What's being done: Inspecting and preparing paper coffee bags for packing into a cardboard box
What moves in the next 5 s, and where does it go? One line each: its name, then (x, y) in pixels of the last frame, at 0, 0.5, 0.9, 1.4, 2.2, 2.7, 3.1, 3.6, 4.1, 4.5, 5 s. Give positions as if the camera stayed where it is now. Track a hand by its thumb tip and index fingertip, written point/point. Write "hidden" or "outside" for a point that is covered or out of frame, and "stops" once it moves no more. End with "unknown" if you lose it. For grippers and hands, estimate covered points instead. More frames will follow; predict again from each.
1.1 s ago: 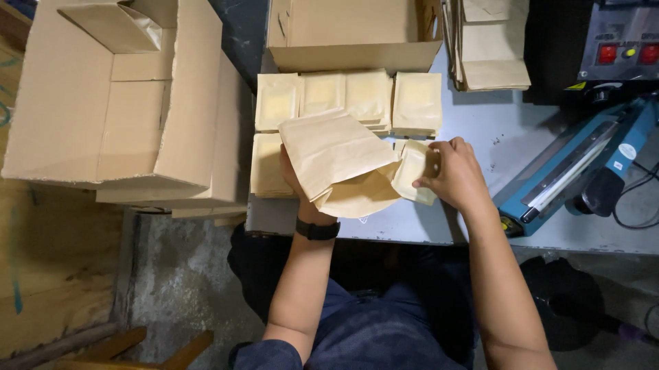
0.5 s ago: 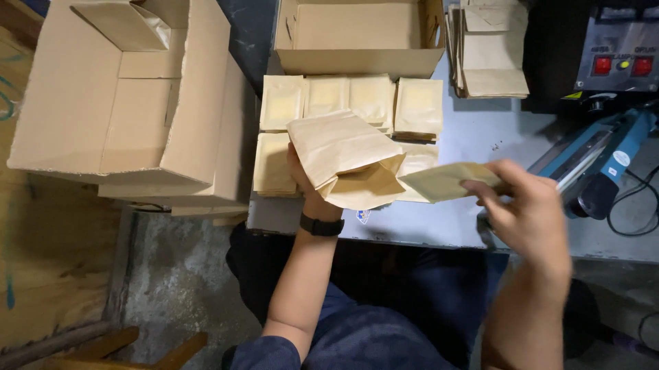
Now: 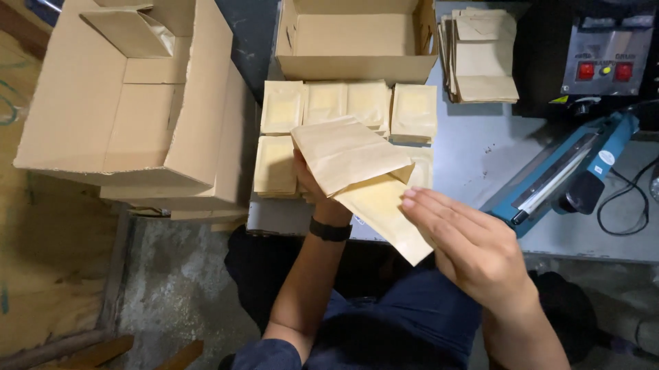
brown paper bag: (352, 160) (361, 162) (372, 174) (388, 184) (433, 180) (487, 172) (483, 138) (493, 127) (488, 126) (492, 131) (476, 143)
left hand: (310, 139)/(339, 127) (309, 142)/(340, 128) (324, 145)/(354, 132) (327, 143)/(358, 133) (383, 136)/(416, 136) (432, 138)/(459, 139) (433, 127)/(469, 130) (467, 138)/(449, 116) (477, 132)/(469, 117) (467, 126)/(471, 109) (454, 116)/(463, 125)
right hand: (421, 220)/(403, 204) (412, 191)/(390, 185) (390, 206)/(386, 218) (389, 197)/(381, 183) (434, 215)/(442, 210) (469, 196)/(562, 163) (481, 149)/(542, 127) (498, 146)/(529, 140) (505, 142)/(508, 150) (505, 144)/(530, 139) (510, 160)/(497, 149)

